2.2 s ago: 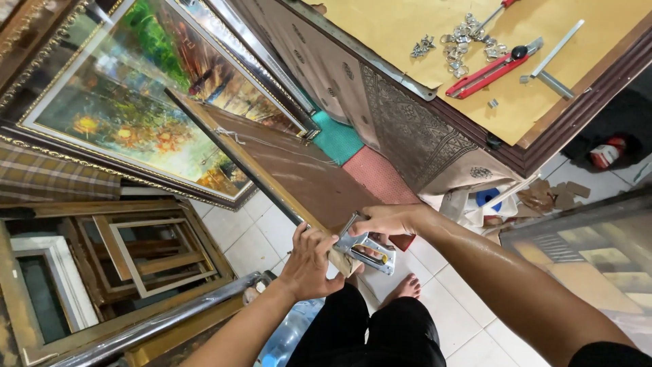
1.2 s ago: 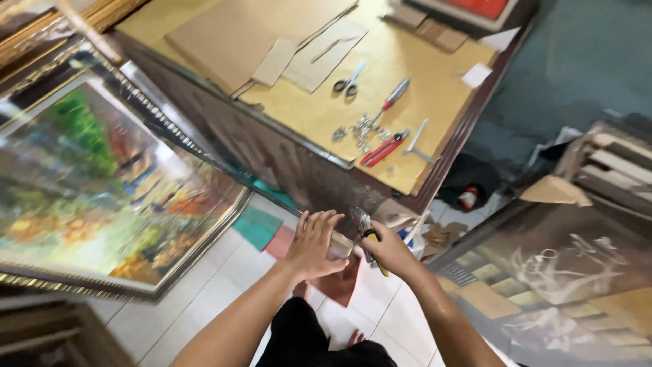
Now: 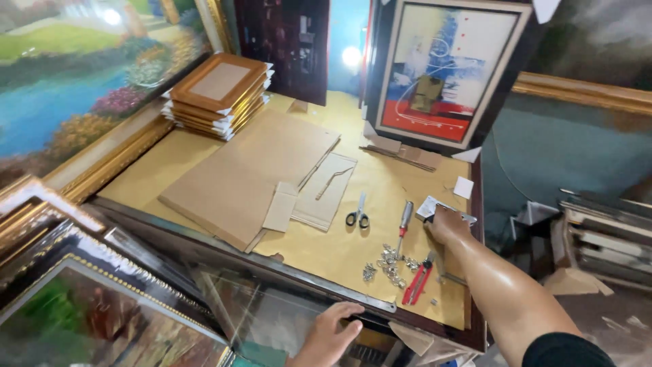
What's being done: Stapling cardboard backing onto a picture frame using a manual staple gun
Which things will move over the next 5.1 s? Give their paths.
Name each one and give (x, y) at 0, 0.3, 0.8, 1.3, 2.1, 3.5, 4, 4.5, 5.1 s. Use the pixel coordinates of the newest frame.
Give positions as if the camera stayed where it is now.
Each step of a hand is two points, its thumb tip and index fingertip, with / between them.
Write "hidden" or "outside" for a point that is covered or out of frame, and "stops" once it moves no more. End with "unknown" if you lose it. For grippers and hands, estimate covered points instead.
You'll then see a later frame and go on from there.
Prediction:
thin black picture frame with brown backing: (290, 321) (315, 330) (315, 330) (315, 330) (331, 337) (328, 365) outside (320, 361) (305, 347)
small cardboard strip: (280, 207) (280, 207) (280, 202) (260, 210) (183, 266) (170, 298) (184, 303) (185, 301) (195, 289)
left hand: (360, 322)/(366, 311) (312, 298)/(315, 288) (237, 275)/(243, 268) (136, 240)/(150, 239) (138, 277)/(129, 259) (136, 307)/(139, 292) (134, 313)/(139, 296) (129, 302)/(140, 294) (166, 280)/(175, 273)
right hand: (425, 223)/(436, 213) (403, 206)/(405, 194) (256, 232)/(260, 200) (231, 214)/(231, 209) (163, 258)/(169, 248) (104, 334)/(96, 302) (138, 314)/(142, 297) (130, 307)/(143, 281) (346, 267)/(360, 263)

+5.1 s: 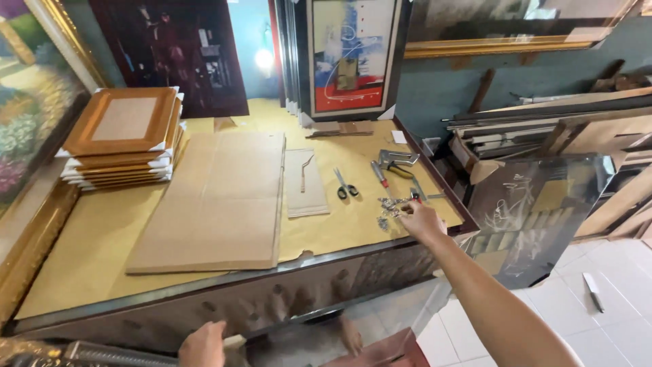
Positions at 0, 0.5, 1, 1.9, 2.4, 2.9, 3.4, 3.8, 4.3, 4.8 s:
metal staple gun: (397, 161) (404, 158) (393, 153) outside outside outside outside outside (218, 350) (215, 355)
thin black picture frame with brown backing: (346, 336) (349, 333) (351, 331) outside outside outside outside outside (321, 359) (328, 366)
small cardboard strip: (233, 344) hidden hidden outside outside outside outside outside outside outside
right hand: (398, 216)/(401, 211) (399, 173)/(397, 166) (389, 156)/(398, 149) outside outside outside outside outside outside/(212, 354) outside/(207, 356)

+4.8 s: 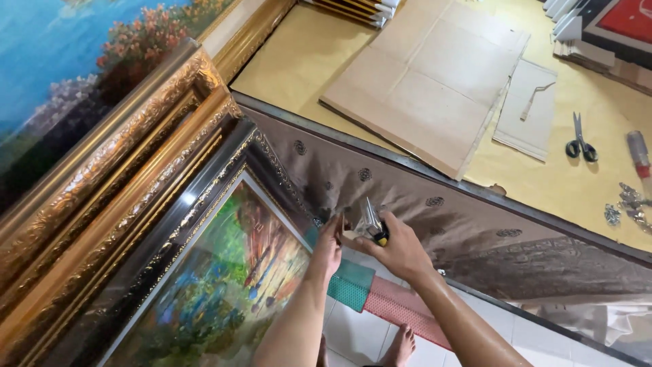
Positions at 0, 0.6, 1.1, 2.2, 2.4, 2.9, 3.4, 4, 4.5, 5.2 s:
metal staple gun: (372, 221) (359, 216) (363, 214) (380, 272) (366, 302) (347, 335) (341, 321) (343, 319) (392, 241) (559, 186)
thin black picture frame with brown backing: (474, 306) (471, 309) (472, 319) (434, 348) (433, 355) (427, 366) (425, 366) (420, 357) (469, 348) (588, 328)
small cardboard strip: (347, 233) (331, 234) (338, 243) (342, 314) (334, 330) (316, 357) (317, 359) (318, 353) outside hidden
left hand: (337, 214)/(343, 220) (320, 220)/(327, 220) (344, 225)/(350, 229) (307, 288)/(332, 296) (300, 301)/(325, 313) (284, 327)/(308, 334) (272, 337)/(295, 329) (274, 330)/(295, 318) (387, 269)/(375, 255) (575, 311)/(556, 260)
right hand: (358, 239)/(377, 219) (341, 247)/(359, 236) (337, 243)/(366, 232) (381, 267)/(390, 281) (367, 275)/(373, 306) (334, 312)/(349, 326) (343, 303)/(346, 314) (335, 312)/(343, 322) (411, 277)/(405, 261) (584, 221)/(593, 185)

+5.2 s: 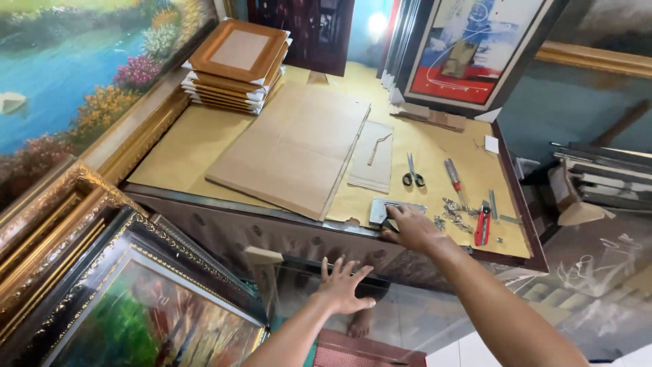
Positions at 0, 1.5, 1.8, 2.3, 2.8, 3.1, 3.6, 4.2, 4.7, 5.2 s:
thin black picture frame with brown backing: (392, 316) outside outside outside outside outside outside outside outside outside
left hand: (376, 304)/(372, 269) outside/(476, 354) outside outside outside outside outside outside outside outside
right hand: (382, 235)/(386, 209) outside outside outside outside outside outside outside outside outside

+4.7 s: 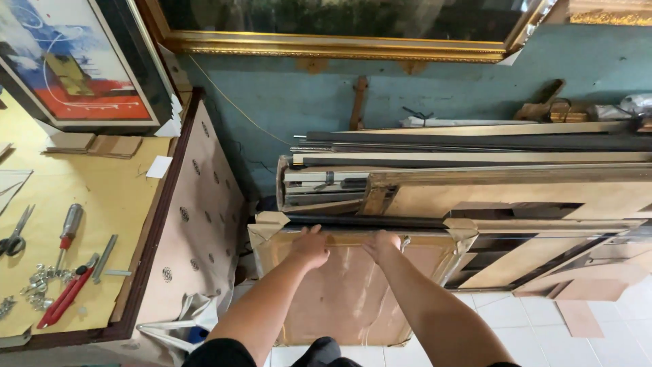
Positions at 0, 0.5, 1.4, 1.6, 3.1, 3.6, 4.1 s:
thin black picture frame with brown backing: (351, 285) (357, 273) (346, 275) stops
left hand: (329, 250)/(327, 236) (337, 256)/(333, 237) (316, 267)/(309, 237) (322, 264)/(313, 237) unknown
right hand: (377, 231)/(374, 234) (384, 233)/(389, 234) (381, 236)/(395, 232) (395, 239)/(403, 232) unknown

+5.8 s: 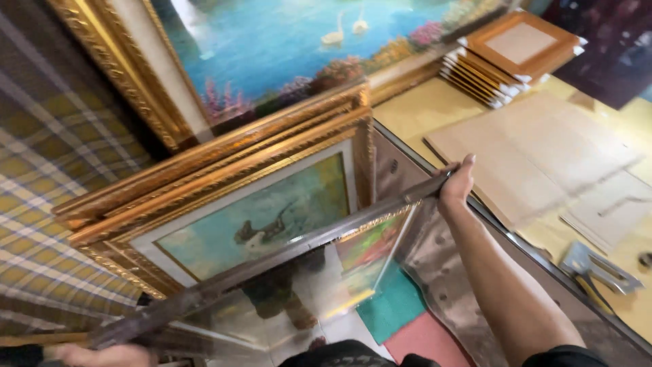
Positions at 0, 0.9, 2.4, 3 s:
colorful painting in ornate dark frame: (301, 280) (512, 343) (618, 309) (618, 309)
right hand: (473, 156)/(449, 169) outside outside (634, 234)/(637, 221)

